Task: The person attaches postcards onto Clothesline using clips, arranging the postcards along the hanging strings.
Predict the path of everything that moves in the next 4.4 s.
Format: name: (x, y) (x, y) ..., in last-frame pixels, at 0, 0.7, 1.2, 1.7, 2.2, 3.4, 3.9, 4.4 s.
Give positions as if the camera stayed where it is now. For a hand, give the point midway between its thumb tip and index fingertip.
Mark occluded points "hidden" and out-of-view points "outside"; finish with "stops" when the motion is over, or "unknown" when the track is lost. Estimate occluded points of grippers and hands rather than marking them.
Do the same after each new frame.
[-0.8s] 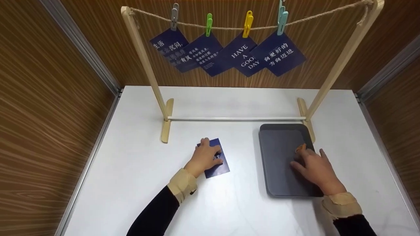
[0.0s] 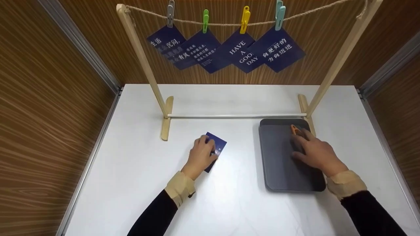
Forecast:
navy postcard with white Chinese text: (212, 152) (208, 154) (207, 149) (238, 131) (255, 123) (311, 55) (309, 50) hidden
orange clothes clip: (294, 130) (286, 155) (289, 160) (300, 139) (325, 131) hidden hidden hidden
left hand: (219, 152) (210, 144) (208, 136) (240, 124) (258, 114) (301, 57) (300, 51) unknown
right hand: (296, 143) (295, 156) (295, 158) (303, 135) (326, 122) unknown

